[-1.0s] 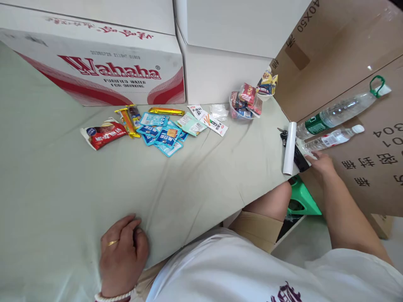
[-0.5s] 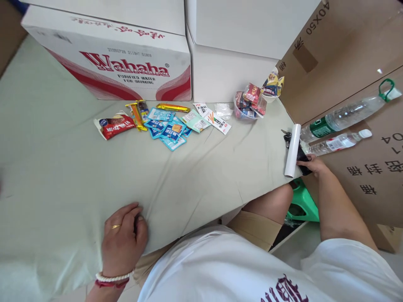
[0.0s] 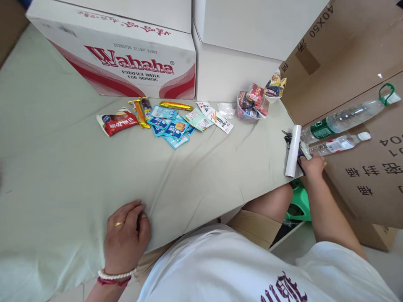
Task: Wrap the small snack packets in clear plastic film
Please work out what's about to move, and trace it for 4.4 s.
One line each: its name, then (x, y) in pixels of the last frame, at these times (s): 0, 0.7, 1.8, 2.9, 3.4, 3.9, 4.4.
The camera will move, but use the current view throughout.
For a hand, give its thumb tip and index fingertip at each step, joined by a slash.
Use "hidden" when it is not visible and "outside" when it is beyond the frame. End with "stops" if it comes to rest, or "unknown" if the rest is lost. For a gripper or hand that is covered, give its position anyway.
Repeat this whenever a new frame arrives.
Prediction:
white roll of plastic film: (293, 151) (295, 149) (275, 151) stops
clear plastic film piece: (226, 109) (226, 109) (226, 109) (193, 194) (206, 191) (200, 188) (225, 173)
left hand: (146, 215)/(149, 207) (146, 216)/(149, 209) (110, 236)/(118, 231) (191, 192)/(190, 191) (202, 200)/(201, 195) (188, 191)/(186, 196) (184, 190)/(182, 200)
right hand: (303, 157)/(306, 155) (288, 165)/(294, 169) (247, 136)/(245, 136) (189, 201)/(194, 202) (211, 189)/(211, 190) (212, 184)/(212, 184) (231, 168)/(222, 168)

